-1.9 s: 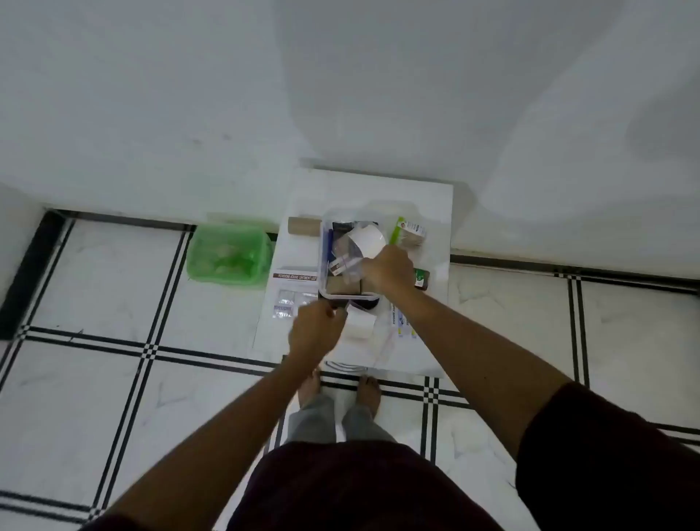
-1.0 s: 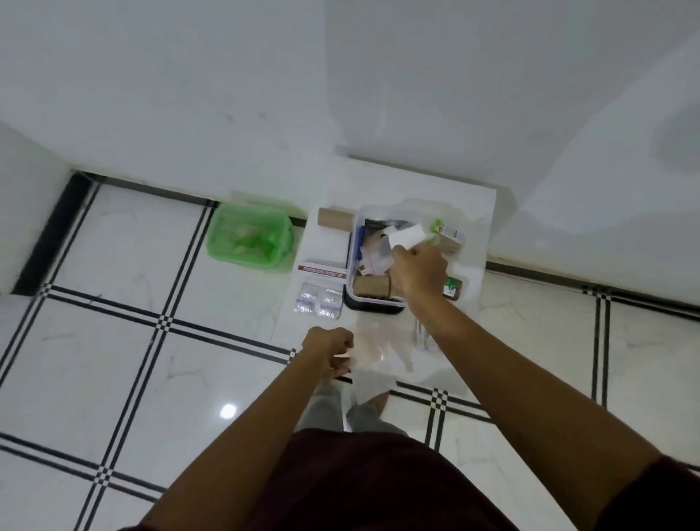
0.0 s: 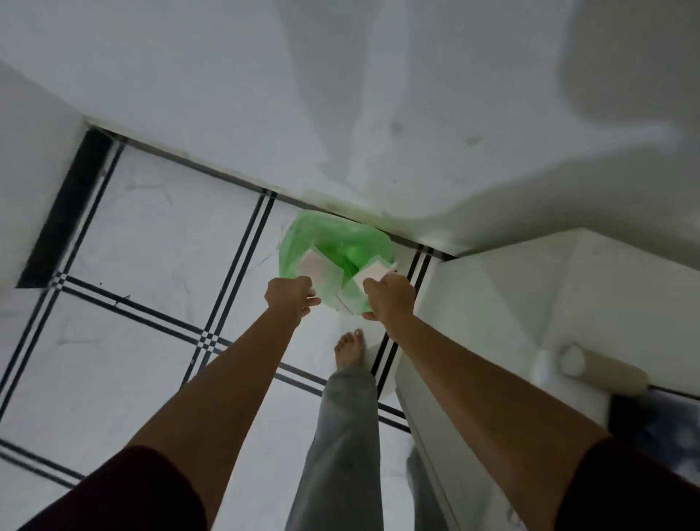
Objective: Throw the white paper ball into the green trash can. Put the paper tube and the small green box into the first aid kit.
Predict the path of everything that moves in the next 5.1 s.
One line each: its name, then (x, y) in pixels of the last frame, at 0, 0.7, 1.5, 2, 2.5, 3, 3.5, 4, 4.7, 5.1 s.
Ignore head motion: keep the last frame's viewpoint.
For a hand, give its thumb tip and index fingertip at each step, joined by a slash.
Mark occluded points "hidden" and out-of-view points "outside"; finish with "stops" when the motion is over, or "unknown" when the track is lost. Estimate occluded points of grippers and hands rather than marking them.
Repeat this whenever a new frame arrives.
white paper and clear plastic wrapper: (367, 279) (352, 261) stops
tan tube-shaped roll: (604, 372) (604, 372) (604, 372) (604, 372) (604, 372) (603, 374) outside outside outside outside
long white box with red stripe: (602, 495) (602, 495) (602, 495) (602, 495) (602, 495) (602, 495) (602, 495) (602, 495) (602, 495) (575, 475)
left hand: (306, 287)/(310, 291) (330, 281)/(328, 275) outside outside (654, 449)/(662, 409) (593, 391)/(596, 370) outside outside outside (578, 513)/(568, 458)
right hand: (368, 288)/(371, 296) (357, 293)/(357, 295) outside outside outside outside outside outside outside outside

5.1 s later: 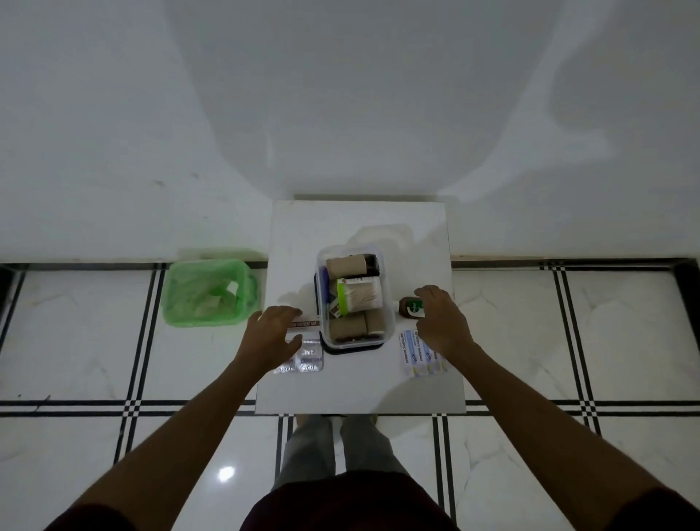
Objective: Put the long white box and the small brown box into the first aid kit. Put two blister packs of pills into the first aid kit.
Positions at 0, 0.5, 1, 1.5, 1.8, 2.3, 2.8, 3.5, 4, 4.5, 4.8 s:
long white box with red stripe: (302, 323) (302, 305) (317, 292) (335, 296) (339, 297) (343, 302) (336, 320) stops
small brown bottle with green label: (413, 308) (414, 302) (396, 307) (368, 319) (365, 319) (368, 320) (368, 320) (368, 320) (368, 320) (368, 320) hidden
silver pill blister pack: (304, 356) (304, 356) (304, 356) (304, 356) (304, 356) (304, 356) (304, 356) (316, 348) (296, 358) (315, 301) (340, 279)
blue and white strip pack: (422, 353) (422, 353) (422, 353) (422, 353) (422, 353) (422, 353) (422, 353) (424, 339) (411, 348) (423, 310) (362, 321)
left hand: (301, 341)/(297, 315) (301, 317)/(292, 308) (329, 286)/(313, 283) (348, 285)/(325, 252) (346, 284)/(326, 252) (345, 295)/(328, 261) (327, 301)/(312, 277) (321, 361)/(308, 327) (298, 351)/(290, 358) (314, 289)/(316, 284) (332, 280)/(332, 277)
right hand: (427, 323)/(417, 293) (430, 316)/(416, 300) (404, 324)/(388, 297) (367, 340)/(358, 315) (378, 319)/(363, 310) (373, 291)/(371, 286) (403, 292)/(398, 277) (404, 346)/(447, 322) (424, 340)/(424, 339) (431, 296)/(428, 290) (366, 310)/(358, 310)

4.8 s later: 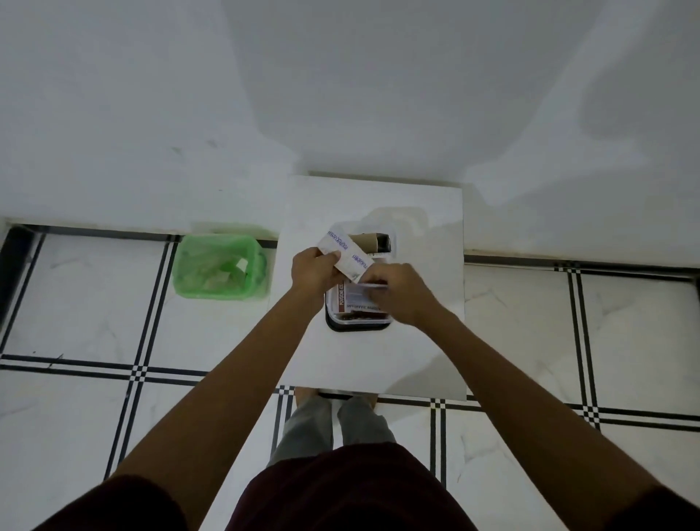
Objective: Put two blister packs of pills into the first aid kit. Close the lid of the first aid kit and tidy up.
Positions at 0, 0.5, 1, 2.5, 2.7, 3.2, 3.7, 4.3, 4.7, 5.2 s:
black first aid lid: (358, 327) (358, 327) (358, 327) (379, 232) (356, 257) (346, 262) stops
clear plastic first aid box: (361, 275) (361, 275) (361, 275) (343, 270) (322, 273) hidden hidden hidden hidden hidden
left hand: (337, 258)/(338, 255) (351, 262)/(327, 281) (323, 275)/(318, 271) (311, 284)/(314, 276) (310, 265)/(317, 272) (315, 268)/(313, 244) (314, 265)/(305, 249) (311, 266)/(314, 282) (316, 266)/(313, 270) (317, 264)/(319, 283)
right hand: (369, 289)/(361, 289) (357, 298)/(365, 288) (376, 287)/(378, 286) (390, 262)/(387, 257) (326, 293)/(338, 271) (363, 266)/(371, 262) (381, 259)/(381, 275) (378, 259)/(379, 270) stops

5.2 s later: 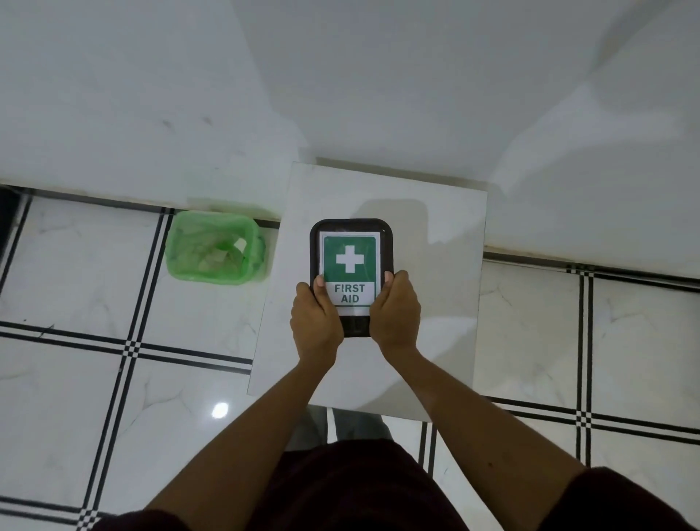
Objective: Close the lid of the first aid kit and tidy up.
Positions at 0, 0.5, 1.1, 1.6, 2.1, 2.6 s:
left hand: (319, 278)/(320, 296) (319, 276)/(320, 295) (309, 245)/(315, 270) (348, 249)/(318, 215) (339, 249)/(323, 218) (331, 282)/(311, 247)
right hand: (388, 274)/(389, 285) (387, 272)/(389, 284) (394, 248)/(389, 267) (348, 260)/(383, 224) (348, 255)/(378, 227) (370, 270)/(388, 242)

